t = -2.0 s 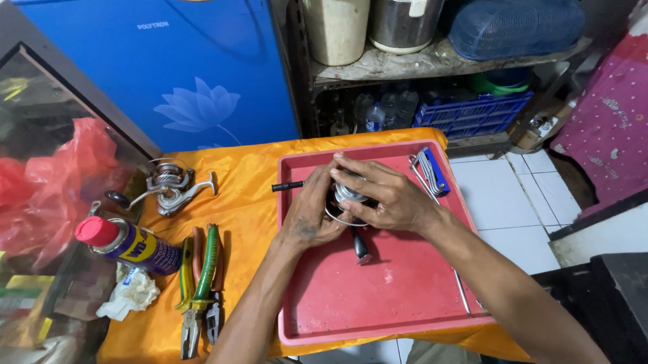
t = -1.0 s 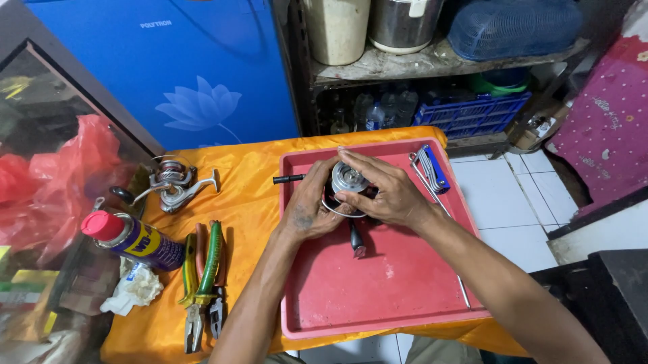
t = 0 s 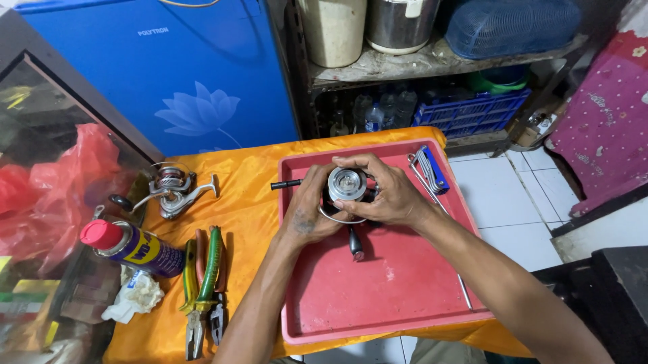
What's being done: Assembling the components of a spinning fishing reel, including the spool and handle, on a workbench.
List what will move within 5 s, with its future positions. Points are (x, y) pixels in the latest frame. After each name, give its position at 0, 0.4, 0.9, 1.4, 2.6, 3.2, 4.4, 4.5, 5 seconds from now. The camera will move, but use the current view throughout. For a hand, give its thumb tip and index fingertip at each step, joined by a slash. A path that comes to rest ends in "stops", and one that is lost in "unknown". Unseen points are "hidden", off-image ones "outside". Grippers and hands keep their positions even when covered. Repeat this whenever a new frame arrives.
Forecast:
left hand: (357, 206)/(345, 167) (359, 205)/(347, 168) (357, 206)/(348, 168) (360, 209)/(353, 172) (358, 210)/(355, 171) (361, 210)/(353, 171) (359, 208)/(343, 180) stops
right hand: (335, 204)/(337, 160) (336, 203)/(347, 165) (335, 202)/(347, 169) (340, 203)/(351, 184) (339, 203)/(353, 181) (342, 205)/(355, 169) (356, 200)/(365, 184) (358, 201)/(364, 187) (359, 203)/(360, 192)

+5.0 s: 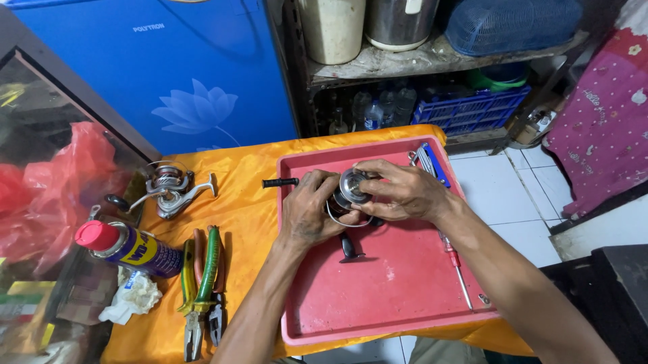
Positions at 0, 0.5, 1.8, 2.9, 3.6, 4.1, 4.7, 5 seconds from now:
black and silver spinning reel: (345, 199) (344, 199) (344, 199) (337, 195) (335, 199) (332, 194) stops
left hand: (362, 209)/(345, 183) (359, 206)/(344, 183) (359, 204)/(342, 180) (356, 208)/(340, 184) (358, 212)/(342, 181) (350, 210)/(330, 156) (350, 205)/(290, 142) (354, 217)/(314, 151)
right hand: (360, 204)/(361, 192) (353, 205)/(357, 189) (352, 204)/(358, 177) (350, 203)/(356, 189) (350, 209)/(354, 191) (347, 205)/(364, 188) (345, 200)/(353, 161) (341, 204)/(356, 180)

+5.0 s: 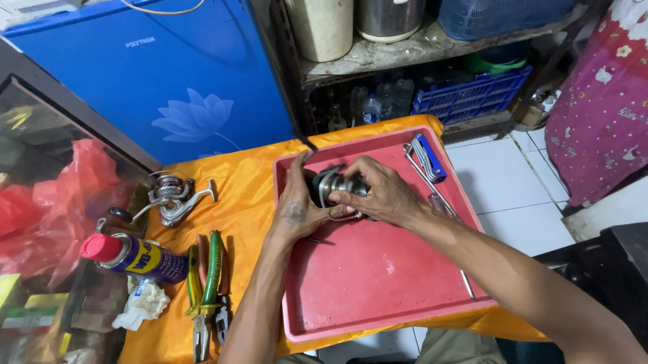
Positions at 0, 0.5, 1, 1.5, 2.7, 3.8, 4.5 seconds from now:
black drag knob: (371, 216) (371, 216) (370, 212) hidden (347, 185) stops
left hand: (348, 212)/(305, 150) (343, 210)/(307, 159) (328, 181)/(298, 173) stops
right hand: (335, 200)/(348, 175) (337, 188)/(339, 167) (372, 224)/(365, 208) (369, 179)/(364, 171) (352, 185)/(345, 182) (359, 181)/(353, 170) (355, 188)/(349, 181)

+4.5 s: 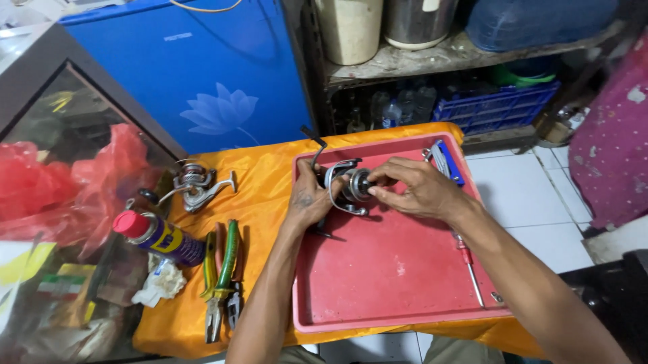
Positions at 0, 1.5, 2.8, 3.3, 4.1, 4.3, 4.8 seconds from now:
right hand: (374, 189)/(369, 181) (369, 179)/(380, 193) (369, 184)/(377, 190) (366, 188)/(378, 195) (370, 195)/(369, 190) (372, 197)/(366, 188) (369, 199)/(363, 193)

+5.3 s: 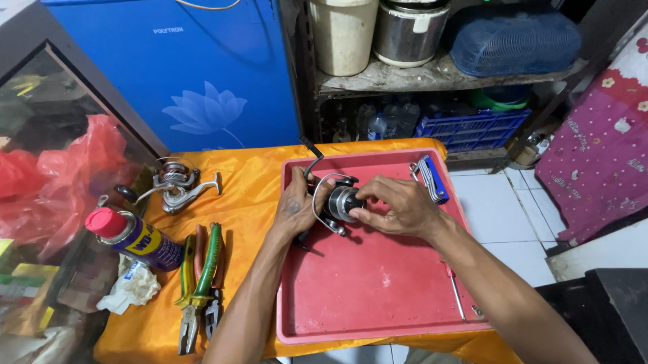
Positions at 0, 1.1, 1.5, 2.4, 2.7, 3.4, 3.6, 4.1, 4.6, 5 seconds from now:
right hand: (354, 207)/(360, 201) (356, 210)/(351, 204) (358, 213)/(349, 206) (353, 213)/(366, 213) (356, 216)/(357, 210) (356, 218)/(357, 208) (355, 206)/(367, 209) (359, 213)/(350, 209) (347, 214)/(360, 210) (349, 206)/(362, 205)

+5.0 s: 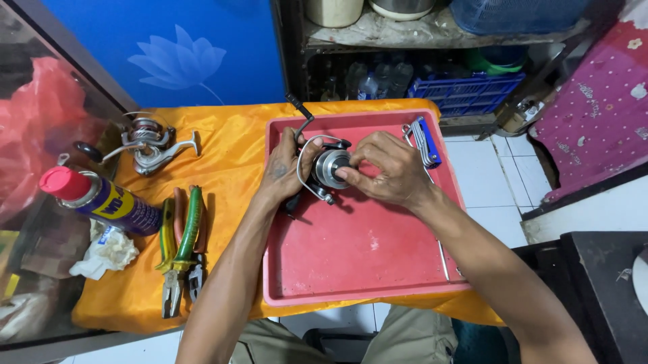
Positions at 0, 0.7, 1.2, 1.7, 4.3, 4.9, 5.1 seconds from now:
black and silver spinning reel: (318, 166) (316, 189) (317, 195) (299, 143) (473, 157) (433, 153) (396, 201)
silver reel spool: (333, 169) (311, 192) (304, 186) (289, 141) (486, 105) (437, 124) (401, 175)
black drag knob: (341, 170) (307, 192) (293, 183) (280, 141) (498, 67) (442, 100) (404, 155)
left hand: (324, 142)/(306, 144) (305, 149)/(315, 153) (306, 150)/(314, 147) (303, 140)/(306, 131) (381, 320)/(331, 318) (342, 211)/(331, 242) (307, 152)/(314, 198)
right hand: (340, 168)/(354, 167) (359, 156)/(356, 108) (362, 138)/(348, 111) (311, 203)/(323, 160) outside/(571, 250) (517, 160)/(464, 195) (467, 197)/(435, 230)

